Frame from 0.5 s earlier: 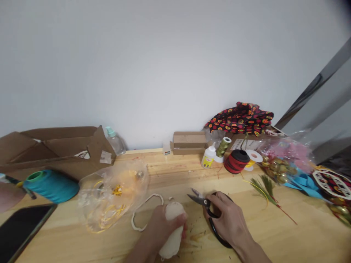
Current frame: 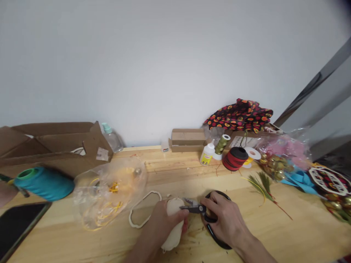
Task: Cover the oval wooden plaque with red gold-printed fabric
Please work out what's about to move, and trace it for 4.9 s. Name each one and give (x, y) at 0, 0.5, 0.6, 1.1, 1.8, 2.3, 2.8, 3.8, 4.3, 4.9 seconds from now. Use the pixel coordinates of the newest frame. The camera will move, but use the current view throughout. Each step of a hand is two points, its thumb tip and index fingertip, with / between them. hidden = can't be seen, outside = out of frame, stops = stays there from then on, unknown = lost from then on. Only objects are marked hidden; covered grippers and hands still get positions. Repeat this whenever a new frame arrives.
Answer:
oval wooden plaque: (174, 223) (174, 237) (172, 231) (178, 213) (173, 204) (183, 219) (174, 208) (177, 216) (178, 220) (175, 213)
black-handled scissors: (202, 210) (213, 192) (209, 195) (205, 197) (191, 193) (195, 182) (193, 200) (199, 187) (180, 195) (183, 194)
left hand: (189, 212)/(186, 220) (189, 218)/(184, 230) (188, 220)/(183, 228) (184, 199)/(183, 195) (172, 189)/(177, 188) (177, 197)/(181, 199) (173, 194)/(177, 192) (178, 198)/(184, 202) (180, 201)/(184, 206) (178, 198)/(183, 197)
right hand: (210, 213)/(199, 203) (214, 197)/(208, 188) (213, 197)/(209, 190) (197, 201)/(195, 196) (194, 198)/(187, 187) (196, 189)/(191, 182) (199, 205)/(189, 195) (193, 192)/(190, 182) (188, 195)/(179, 187) (184, 195)/(177, 185)

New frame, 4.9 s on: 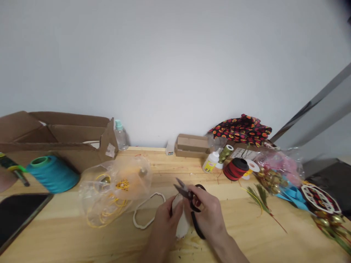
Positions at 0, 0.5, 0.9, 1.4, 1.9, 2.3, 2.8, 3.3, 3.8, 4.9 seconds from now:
oval wooden plaque: (182, 216) (184, 215) (184, 215) (182, 218) (182, 217) (181, 213) (181, 221) (181, 224) (176, 197) hidden
black-handled scissors: (190, 197) (204, 184) (208, 195) (199, 203) (198, 206) (196, 207) (201, 204) (210, 196) (205, 193) (193, 202)
left hand: (186, 200)/(189, 200) (186, 199)/(189, 200) (186, 198)/(185, 194) (185, 199)/(186, 194) (186, 198)/(189, 198) (186, 196)/(188, 200) (187, 200)/(187, 205) (192, 210)/(189, 211) (184, 201)/(179, 189) unknown
right hand: (191, 198)/(185, 187) (202, 189)/(198, 181) (202, 199)/(200, 190) (204, 208)/(195, 196) (200, 211)/(194, 198) (197, 210)/(193, 199) (208, 208)/(197, 196) (206, 201)/(201, 191) (192, 196)/(193, 187) (201, 201)/(190, 193)

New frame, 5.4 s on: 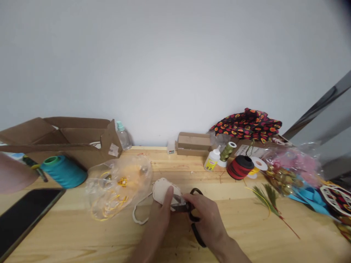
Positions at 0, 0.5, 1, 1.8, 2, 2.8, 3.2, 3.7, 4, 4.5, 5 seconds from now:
black-handled scissors: (188, 207) (212, 188) (204, 202) (198, 201) (197, 198) (195, 203) stops
left hand: (173, 186)/(173, 188) (179, 191)/(178, 194) (187, 201)/(180, 186) (179, 197)/(182, 204) (178, 197)/(183, 203) (175, 195)/(179, 201) (176, 195)/(179, 199) (175, 194)/(179, 204) (175, 196)/(180, 207) (176, 197)/(180, 203) (177, 197)/(181, 203)
right hand: (192, 209)/(181, 198) (210, 193)/(203, 185) (208, 207)/(201, 198) (204, 206)/(195, 198) (204, 204)/(195, 196) (203, 207)/(193, 200) (200, 205)/(192, 198) (202, 207)/(194, 201) (203, 207)/(194, 200) stops

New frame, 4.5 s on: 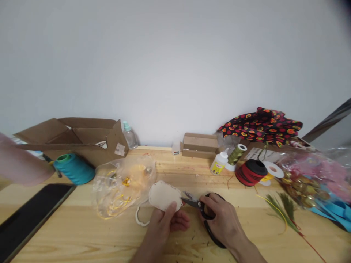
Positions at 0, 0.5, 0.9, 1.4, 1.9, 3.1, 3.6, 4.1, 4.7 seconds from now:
oval wooden plaque: (165, 197) (166, 198) (172, 218) (169, 213) (172, 218) (169, 191) (168, 192) stops
black-handled scissors: (200, 206) (200, 206) (206, 193) (191, 205) (213, 184) (201, 203) (202, 203) (201, 202) (201, 207)
left hand: (179, 201)/(183, 207) (180, 201)/(184, 208) (184, 218)/(188, 226) (187, 218)/(192, 225) (187, 226)/(193, 233) (179, 195)/(182, 207) (178, 196)/(184, 206) (179, 197)/(177, 214) (181, 198)/(185, 205)
right hand: (206, 211)/(198, 202) (207, 210)/(198, 202) (211, 200)/(202, 194) (190, 212)/(184, 199) (213, 188)/(205, 180) (204, 208)/(197, 197) (206, 210)/(197, 198) (207, 210)/(198, 198) (208, 212)/(198, 201)

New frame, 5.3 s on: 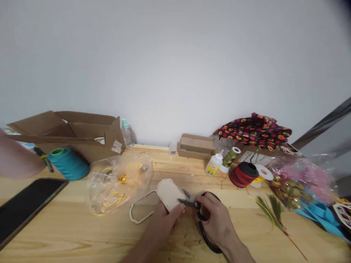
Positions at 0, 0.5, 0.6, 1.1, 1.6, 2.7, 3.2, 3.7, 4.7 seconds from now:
oval wooden plaque: (171, 196) (171, 199) (169, 200) (170, 201) (170, 202) (170, 207) (170, 204) (167, 200) (172, 193)
left hand: (184, 202)/(182, 211) (180, 208)/(178, 213) (179, 214)/(176, 218) (179, 209)/(177, 217) (177, 211)/(177, 212) (180, 219)/(178, 229) (179, 211)/(179, 223) (178, 207)/(176, 217) (182, 199)/(183, 209)
right hand: (202, 212)/(193, 202) (205, 216)/(194, 203) (205, 210)/(196, 199) (204, 219)/(195, 209) (197, 218)/(193, 207) (197, 210)/(195, 201) (195, 218)/(192, 208) (194, 217)/(190, 209) (192, 208)/(192, 202)

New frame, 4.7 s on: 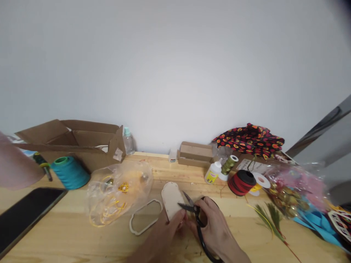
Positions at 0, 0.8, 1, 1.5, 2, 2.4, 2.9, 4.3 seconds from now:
oval wooden plaque: (174, 202) (171, 204) (171, 205) (172, 206) (173, 208) (172, 209) (174, 217) (181, 203)
black-handled scissors: (196, 210) (195, 211) (195, 211) (200, 207) (194, 213) (194, 211) (203, 201) (202, 195)
left hand: (184, 208)/(184, 219) (180, 212)/(180, 226) (182, 213)/(180, 226) (185, 214)/(185, 224) (186, 214)/(184, 225) (183, 216)/(184, 222) (184, 221)/(185, 230) (190, 211)/(188, 212)
right hand: (193, 218)/(193, 211) (194, 218)/(191, 210) (194, 215)/(192, 207) (195, 214)/(195, 206) (196, 219)/(190, 213) (197, 217)/(191, 208) (202, 209)/(197, 201) (190, 194)/(192, 186)

